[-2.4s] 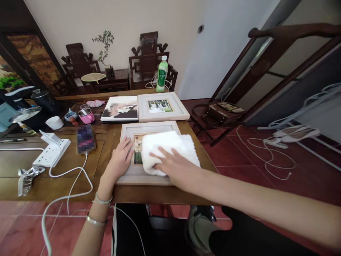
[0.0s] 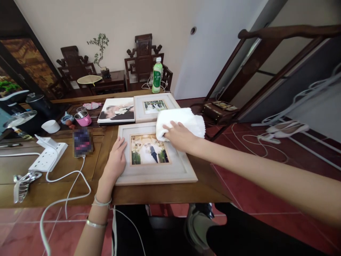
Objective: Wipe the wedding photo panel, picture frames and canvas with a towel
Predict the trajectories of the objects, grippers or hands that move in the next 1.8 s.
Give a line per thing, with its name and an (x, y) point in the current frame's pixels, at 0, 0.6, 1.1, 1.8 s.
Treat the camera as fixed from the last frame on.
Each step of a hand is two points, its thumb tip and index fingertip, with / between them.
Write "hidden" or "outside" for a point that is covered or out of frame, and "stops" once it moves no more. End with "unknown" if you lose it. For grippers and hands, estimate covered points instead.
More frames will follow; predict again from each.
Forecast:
white towel: (179, 124) (181, 164) (195, 133) (191, 159)
pale frame with golden-toned wedding photo: (150, 149) (146, 150) (141, 148) (156, 103)
left hand: (122, 151)/(129, 143) (125, 150)/(119, 144) (109, 152)/(113, 150) unknown
right hand: (172, 137)/(165, 139) (186, 177)/(176, 184) (208, 145)/(187, 143) (204, 92)/(189, 104)

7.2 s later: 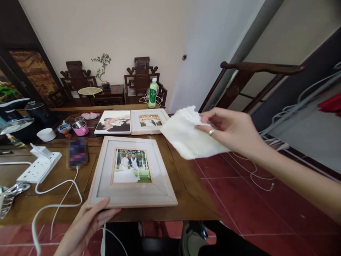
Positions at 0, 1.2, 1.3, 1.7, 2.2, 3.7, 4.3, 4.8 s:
white towel: (193, 134) (160, 163) (160, 163) (158, 157) (146, 154) (183, 120) (162, 141) (161, 131)
pale frame with green garden wedding photo: (132, 166) (142, 164) stops
left hand: (111, 200)/(108, 198) (146, 169)/(137, 148) (148, 168)/(142, 149) (134, 138)/(136, 139) (126, 136)/(126, 135) (117, 170)/(111, 156) (113, 171)/(119, 158) (115, 169)/(124, 157)
right hand: (198, 130)/(202, 129) (160, 157)/(149, 161) (161, 156)/(148, 162) (167, 140)/(171, 132) (164, 151)/(162, 148) (192, 137)/(191, 142) (168, 152)/(158, 152) (163, 145)/(156, 146)

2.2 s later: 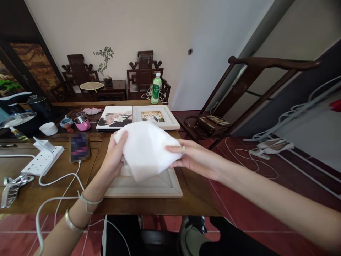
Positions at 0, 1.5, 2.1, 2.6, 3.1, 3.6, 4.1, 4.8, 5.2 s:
white towel: (147, 149) (186, 117) (163, 137) (163, 127) (170, 164) (166, 137) (181, 181) (134, 135) (171, 136)
left hand: (127, 131)/(128, 130) (118, 165)/(112, 152) (114, 166)/(120, 153) (115, 164)/(125, 153) stops
right hand: (165, 147)/(163, 144) (194, 134)/(193, 138) (169, 149)/(159, 148) (164, 141)/(157, 142) (168, 186)/(159, 185) (168, 150)/(159, 147) (180, 206)/(169, 202) (138, 147)/(134, 149) (175, 146)/(170, 151)

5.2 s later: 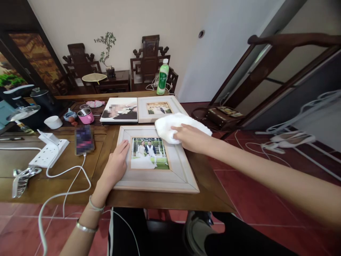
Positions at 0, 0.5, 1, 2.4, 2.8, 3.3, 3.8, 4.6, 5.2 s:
white towel: (180, 128) (193, 184) (168, 121) (174, 161) (168, 157) (170, 142) (159, 165) (161, 171) (145, 132)
left hand: (121, 158)/(131, 144) (121, 157)/(131, 144) (123, 156)/(131, 144) (124, 155)/(131, 143) (124, 155)/(131, 143) (126, 154)/(131, 143) (125, 154)/(131, 143) (125, 154)/(131, 144) (128, 150)/(126, 136)
right hand: (185, 138)/(179, 144) (200, 208)/(189, 216) (176, 136)/(163, 136) (180, 190)/(161, 183) (171, 182)/(154, 179) (166, 159)/(154, 155) (159, 194)/(143, 184) (167, 210)/(145, 198) (132, 146)/(130, 144)

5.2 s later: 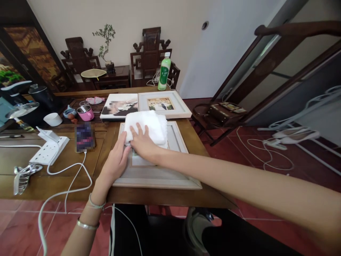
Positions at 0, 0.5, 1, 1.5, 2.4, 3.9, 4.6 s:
white towel: (146, 128) (154, 159) (185, 142) (145, 123) (197, 169) (173, 128) (177, 170)
left hand: (129, 147)/(127, 133) (128, 147)/(127, 134) (127, 151)/(132, 140) (122, 153)/(132, 142) (122, 152)/(130, 141) (128, 150)/(132, 140) (127, 149)/(130, 140)
right hand: (133, 143)/(131, 141) (152, 186)/(143, 185) (183, 144)/(172, 147) (150, 134)/(145, 139) (216, 179)/(201, 189) (178, 144)/(162, 142) (180, 201)/(159, 189)

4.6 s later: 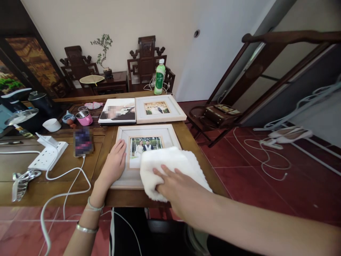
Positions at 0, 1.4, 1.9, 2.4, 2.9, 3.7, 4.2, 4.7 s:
white towel: (173, 172) (161, 128) (172, 170) (161, 134) (161, 153) (148, 127) (155, 164) (143, 127)
right hand: (176, 202)/(157, 191) (166, 144)/(153, 144) (180, 206)/(156, 196) (167, 149)/(151, 148) (162, 181)/(144, 172) (147, 144)/(137, 142) (162, 196)/(138, 190) (141, 143)/(133, 142)

